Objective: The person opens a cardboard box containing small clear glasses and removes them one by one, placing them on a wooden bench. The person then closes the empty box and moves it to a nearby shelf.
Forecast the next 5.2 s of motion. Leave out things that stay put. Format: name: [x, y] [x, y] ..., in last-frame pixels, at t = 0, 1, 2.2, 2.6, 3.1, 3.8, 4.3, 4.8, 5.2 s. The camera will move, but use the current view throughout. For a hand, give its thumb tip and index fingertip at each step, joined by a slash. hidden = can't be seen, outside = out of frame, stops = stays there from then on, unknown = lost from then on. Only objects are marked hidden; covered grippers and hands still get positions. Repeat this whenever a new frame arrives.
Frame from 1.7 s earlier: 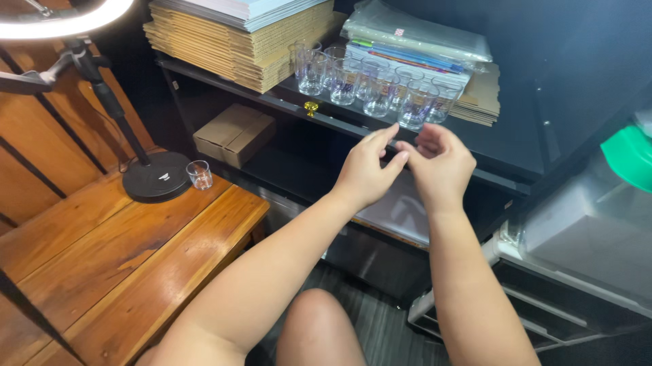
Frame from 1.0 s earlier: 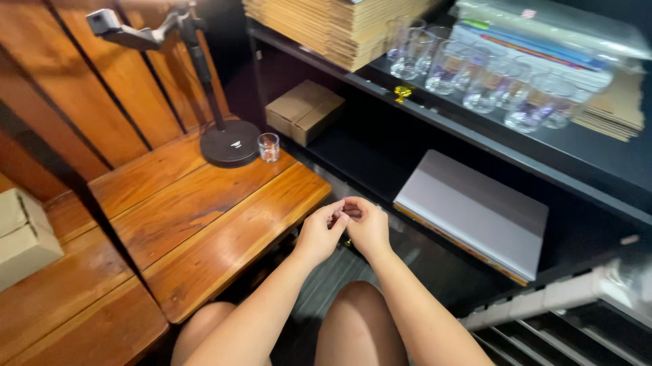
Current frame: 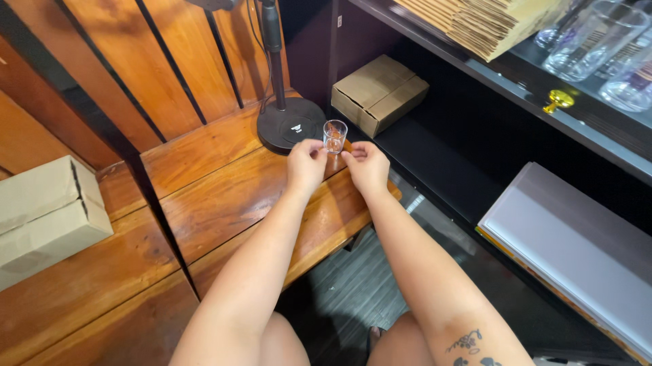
small clear glass: [334, 136] [352, 154] outside outside outside outside hidden hidden hidden
left hand: [332, 147]/[327, 140] [356, 164]/[343, 140] outside outside outside [480, 328]/[473, 317] [427, 330]/[427, 314] [385, 333]/[387, 322] outside/[258, 364]
right hand: [338, 153]/[350, 144] [343, 168]/[358, 147] outside outside outside [466, 296]/[471, 285] [393, 311]/[386, 305] [359, 316]/[352, 315] [255, 313]/[255, 312]

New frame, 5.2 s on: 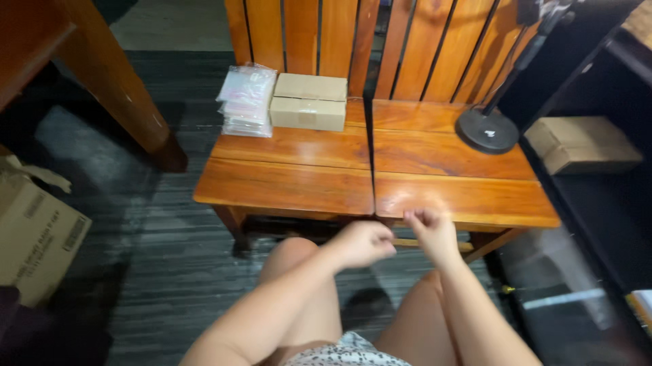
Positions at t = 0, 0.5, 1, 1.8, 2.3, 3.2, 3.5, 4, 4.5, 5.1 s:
cardboard box of glasses: [309, 102] [309, 102] [315, 98] [345, 131] [361, 154] [364, 161] stops
left hand: [394, 254]/[395, 247] [299, 121]/[285, 106] [304, 107]/[287, 96] [336, 148]/[315, 140] [340, 171]/[312, 156] [335, 174]/[319, 161] [338, 162]/[328, 152] [334, 91]/[343, 107] [336, 100]/[335, 124] [321, 171]/[313, 163]
right hand: [407, 220]/[405, 221] [357, 143]/[366, 140] [341, 99]/[353, 110] [358, 148]/[384, 148] [379, 179]/[404, 177] [397, 178]/[412, 169] [409, 165]/[409, 158] [408, 107]/[395, 114] [407, 108]/[391, 122] [419, 175]/[419, 171]

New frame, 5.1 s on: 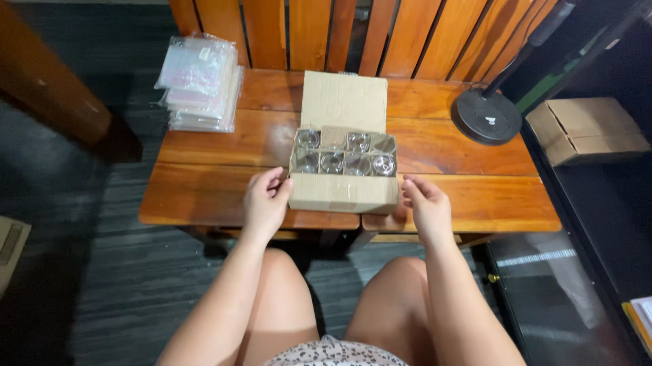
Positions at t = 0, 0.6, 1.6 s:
left hand: [291, 188]/[281, 176] [310, 204]/[289, 188] [278, 183]/[291, 187]
right hand: [408, 189]/[408, 182] [394, 207]/[400, 193] [415, 187]/[403, 189]

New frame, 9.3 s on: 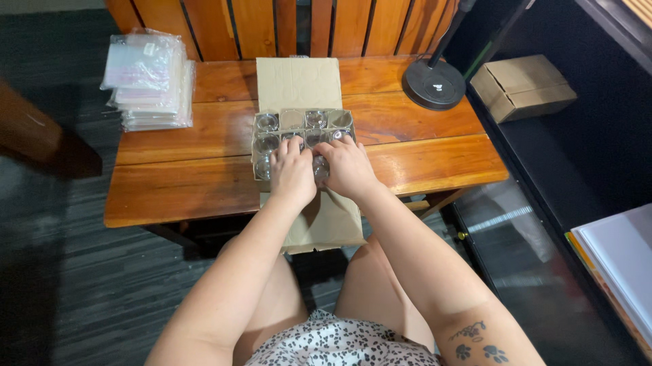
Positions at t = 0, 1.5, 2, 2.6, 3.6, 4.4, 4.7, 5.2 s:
small clear glass: [320, 168] [432, 149] [462, 143] [475, 112] [474, 102] [468, 104] stops
left hand: [310, 183]/[309, 168] [443, 177]/[431, 141] [473, 163]/[465, 133] [485, 126]/[467, 110] [484, 122]/[468, 106] [489, 126]/[468, 124] [467, 153]/[452, 156] [389, 172]/[377, 157]
right hand: [325, 191]/[320, 160] [424, 169]/[449, 157] [455, 155]/[475, 149] [465, 118]/[486, 113] [464, 111]/[484, 98] [463, 129]/[487, 117] [448, 150]/[449, 144] [374, 157]/[371, 150]

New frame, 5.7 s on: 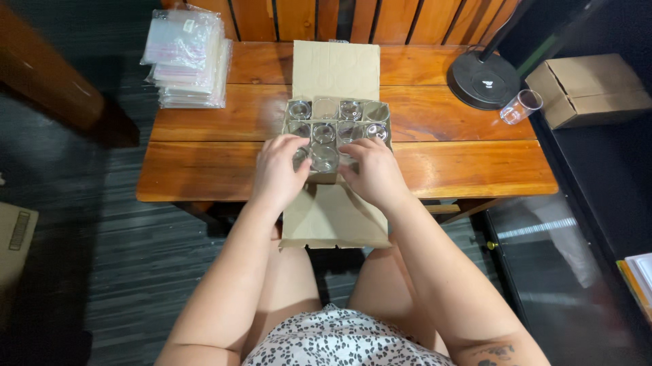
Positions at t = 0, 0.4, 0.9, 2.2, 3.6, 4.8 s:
small clear glass: [323, 158] [323, 158] [324, 158] [371, 130] [509, 120] [507, 107]
left hand: [310, 169]/[311, 149] [312, 174]/[314, 155] [314, 175]/[316, 155] [364, 153]/[356, 115] [510, 134]/[506, 116] [515, 126]/[498, 115]
right hand: [346, 174]/[344, 158] [337, 175]/[337, 155] [330, 177]/[336, 155] [367, 158]/[382, 122] [498, 130]/[530, 115] [497, 120]/[522, 117]

